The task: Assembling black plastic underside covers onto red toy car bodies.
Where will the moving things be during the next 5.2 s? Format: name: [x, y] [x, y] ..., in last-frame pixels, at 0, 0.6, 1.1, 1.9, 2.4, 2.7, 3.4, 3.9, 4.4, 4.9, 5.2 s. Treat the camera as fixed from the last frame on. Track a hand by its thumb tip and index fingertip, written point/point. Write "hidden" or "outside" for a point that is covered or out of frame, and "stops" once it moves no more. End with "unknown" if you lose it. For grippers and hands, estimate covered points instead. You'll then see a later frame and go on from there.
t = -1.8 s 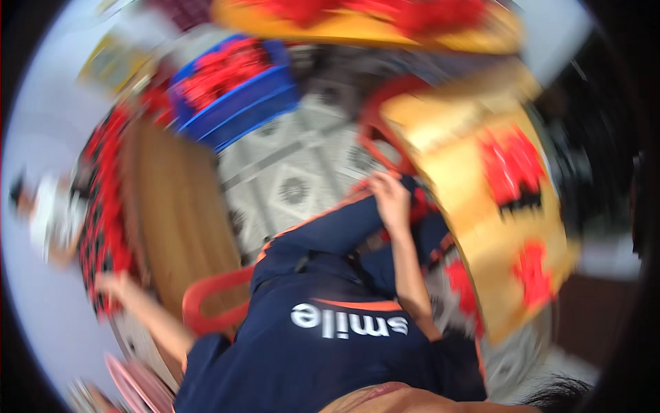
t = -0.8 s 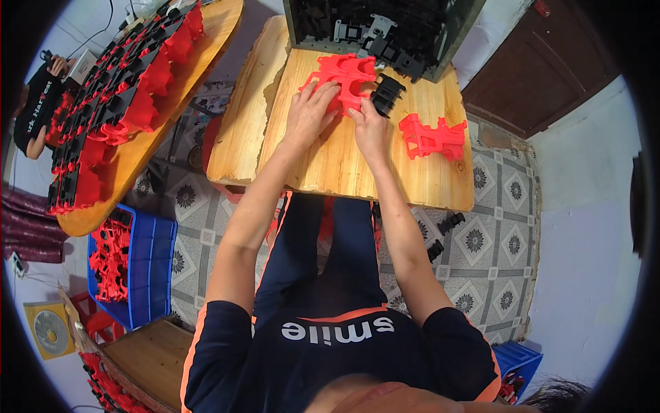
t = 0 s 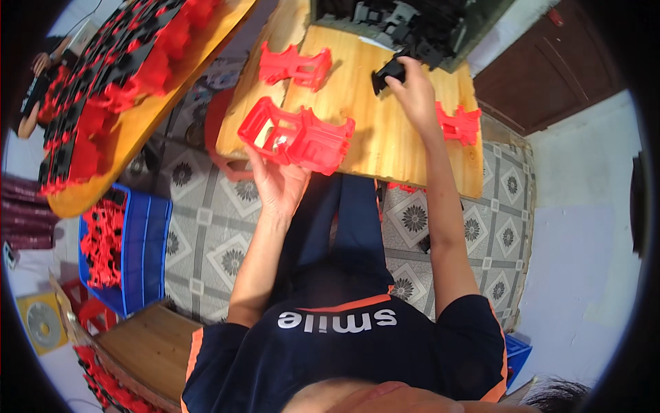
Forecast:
red toy car body: [296, 136] [287, 174] [298, 173] [293, 168] [105, 196] [21, 244] hidden hidden hidden hidden hidden
black plastic underside cover: [390, 74] [359, 112] [315, 159] [308, 173] [121, 195] [17, 232] hidden hidden hidden hidden hidden
red toy car with black cover: hidden hidden hidden [49, 176] [49, 176] [49, 176] [49, 176] [48, 188] [26, 172] stops
red toy car with black cover: hidden hidden hidden [72, 163] [72, 163] [72, 163] [72, 163] [72, 163] [72, 163] [48, 194] [36, 181]
left hand: [246, 150]/[276, 123] [253, 162]/[275, 150] [276, 163]/[267, 143] [285, 163]/[258, 138] [107, 201]/[84, 189] unknown
right hand: [385, 81]/[394, 68] [369, 104]/[365, 94] [326, 180]/[338, 171] [315, 165]/[320, 128] [175, 240]/[138, 114] [138, 146]/[102, 86] [343, 136]/[338, 118] [321, 134]/[313, 117] [335, 150]/[326, 132] [332, 148]/[322, 132] [339, 152]/[331, 137]

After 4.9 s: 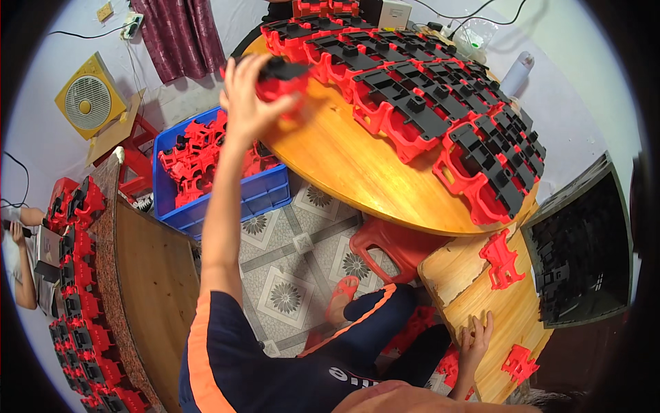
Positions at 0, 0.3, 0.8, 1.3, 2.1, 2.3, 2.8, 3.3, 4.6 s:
red toy car body: [501, 259] [501, 259] [501, 259] [501, 259] [502, 257] [482, 301] [435, 365] [468, 310] [466, 328]
black plastic underside cover: hidden hidden hidden hidden hidden hidden [552, 304] [530, 284] [470, 329]
red toy car with black cover: [272, 83] [285, 55] [284, 63] [284, 63] hidden hidden hidden hidden hidden
red toy car with black cover: [402, 112] [402, 112] [339, 121] [343, 96] hidden hidden hidden hidden hidden
left hand: [292, 98]/[268, 58] [312, 72]/[278, 29] [350, 160]/[347, 123] [506, 227]/[518, 190] [496, 271]/[489, 228] [459, 239]/[462, 245] [451, 333]/[460, 337] [466, 287]/[464, 269] [479, 286]/[480, 280]
right hand: [468, 331]/[476, 318] [468, 336]/[476, 325] [472, 346]/[480, 336] [459, 361]/[469, 353] [505, 261]/[514, 256] [486, 316]/[500, 302] [554, 299]/[555, 299] [525, 290]/[530, 288] [504, 315]/[489, 287]

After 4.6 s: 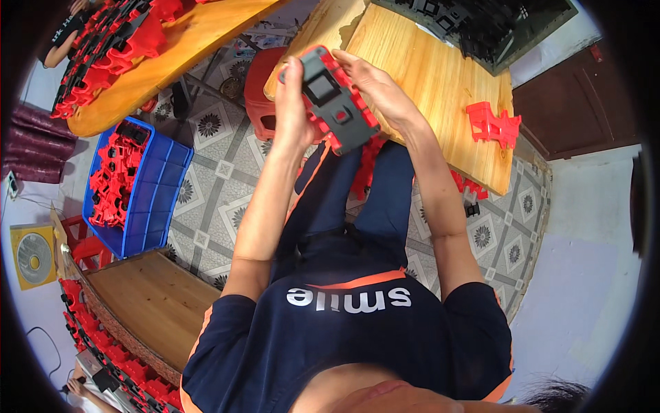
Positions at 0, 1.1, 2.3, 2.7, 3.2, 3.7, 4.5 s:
red toy car body: [332, 103] outside outside outside hidden hidden hidden
black plastic underside cover: [330, 100] outside outside outside hidden hidden hidden
red toy car body: [493, 125] [493, 125] [493, 125] [493, 125] [493, 122] [412, 81] [345, 114]
left hand: [293, 57]/[313, 57] outside/[164, 31] [321, 134]/[304, 99] [427, 36]/outside [422, 53]/[404, 24] [408, 86]/[371, 63] [317, 98]/[325, 88]
right hand: [356, 58]/[333, 55] [221, 5]/outside [491, 2]/[510, 3] [466, 26]/[471, 9] [508, 94]/[518, 86] [423, 104]/[424, 92] [455, 72]/[456, 69]

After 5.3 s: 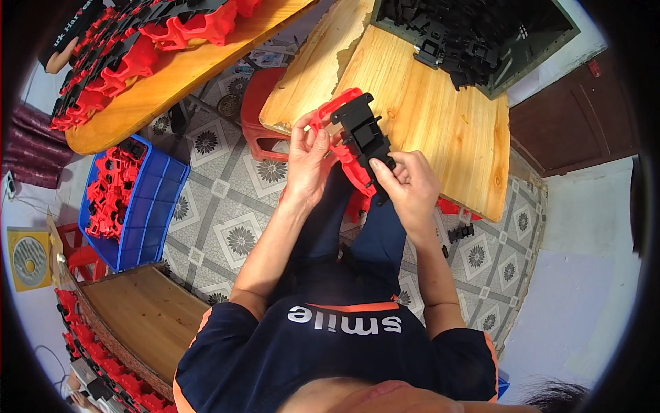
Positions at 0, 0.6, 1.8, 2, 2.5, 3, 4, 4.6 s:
red toy car body: [343, 142] [344, 160] [74, 246] [57, 263] [61, 282] hidden hidden hidden
black plastic underside cover: [365, 142] [351, 159] [64, 247] [48, 265] [56, 291] hidden hidden hidden
left hand: [321, 128]/[317, 114] [331, 135]/[321, 115] [57, 250]/[61, 253] [44, 259]/[55, 266] [49, 293]/[58, 289] [50, 259]/[58, 258] [358, 197]/[348, 197] [336, 183]/[334, 199]
right hand: [377, 164]/[391, 158] [361, 150]/[379, 133] [261, 202]/[254, 189] [267, 201]/[261, 190] [309, 202]/[308, 192] [319, 212]/[319, 197] [449, 194]/[450, 192] [364, 192]/[371, 164]

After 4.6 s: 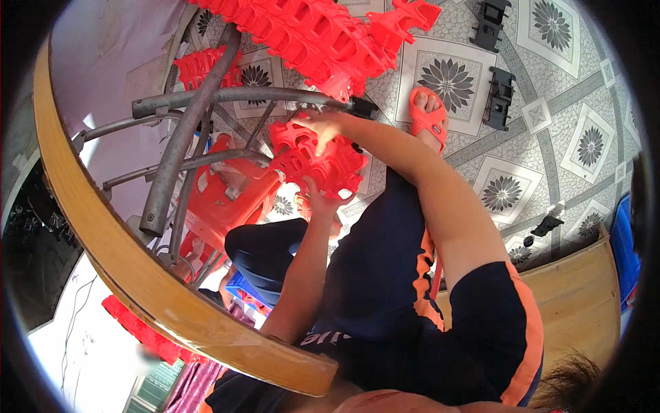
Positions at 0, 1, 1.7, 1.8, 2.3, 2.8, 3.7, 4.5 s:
bunch of red toy car bodies: [318, 158] [432, 132] [143, 264] [134, 235] [125, 216] stops
red toy car body: hidden hidden hidden hidden [248, 299] [263, 312] [285, 327] [159, 289]
black plastic underside cover: [362, 107] [362, 107] [362, 107] [362, 107] [362, 107] [354, 128] [340, 166] [241, 306]
left hand: [302, 179]/[328, 171] [356, 170]/[401, 141] [131, 352]/[123, 316] [113, 317]/[115, 293] [166, 331]/[159, 328] [331, 188]/[314, 183] [288, 350]/[263, 331] [228, 343]/[217, 316]
right hand: [321, 158]/[292, 119] [413, 192]/[341, 99] [179, 404]/[103, 397] [144, 360]/[82, 324] [375, 148]/[370, 155] [374, 155]/[374, 143] [321, 196]/[330, 171] [196, 323]/[172, 330]

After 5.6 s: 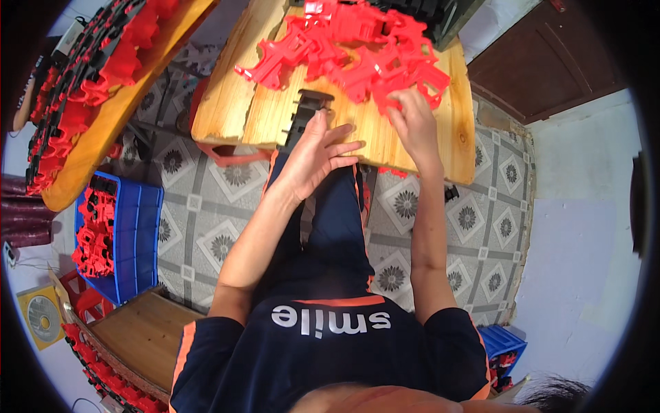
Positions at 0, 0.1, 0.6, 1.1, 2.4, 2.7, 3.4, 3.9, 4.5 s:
black plastic underside cover: [305, 119] [302, 126] [302, 126] [302, 126] [328, 134] [328, 133] [274, 173] [268, 181] [62, 236]
red toy car body: [415, 91] [406, 105] [452, 135] [418, 151] [244, 181] [253, 167] [264, 179] [262, 184] [62, 242]
left hand: [317, 112]/[332, 111] [334, 99]/[343, 100] [398, 94]/[377, 87] [378, 86]/[349, 74] [229, 183]/[215, 161] [233, 171]/[217, 149] [252, 183]/[235, 136] [239, 177]/[217, 141] [52, 262]/[51, 254]
right hand: [394, 114]/[395, 103] [398, 125]/[399, 113] [438, 149]/[434, 134] [442, 186]/[438, 174] [317, 159]/[322, 136] [328, 159]/[324, 139] [283, 207]/[268, 189] [268, 159]/[266, 118] [200, 172]/[200, 124]

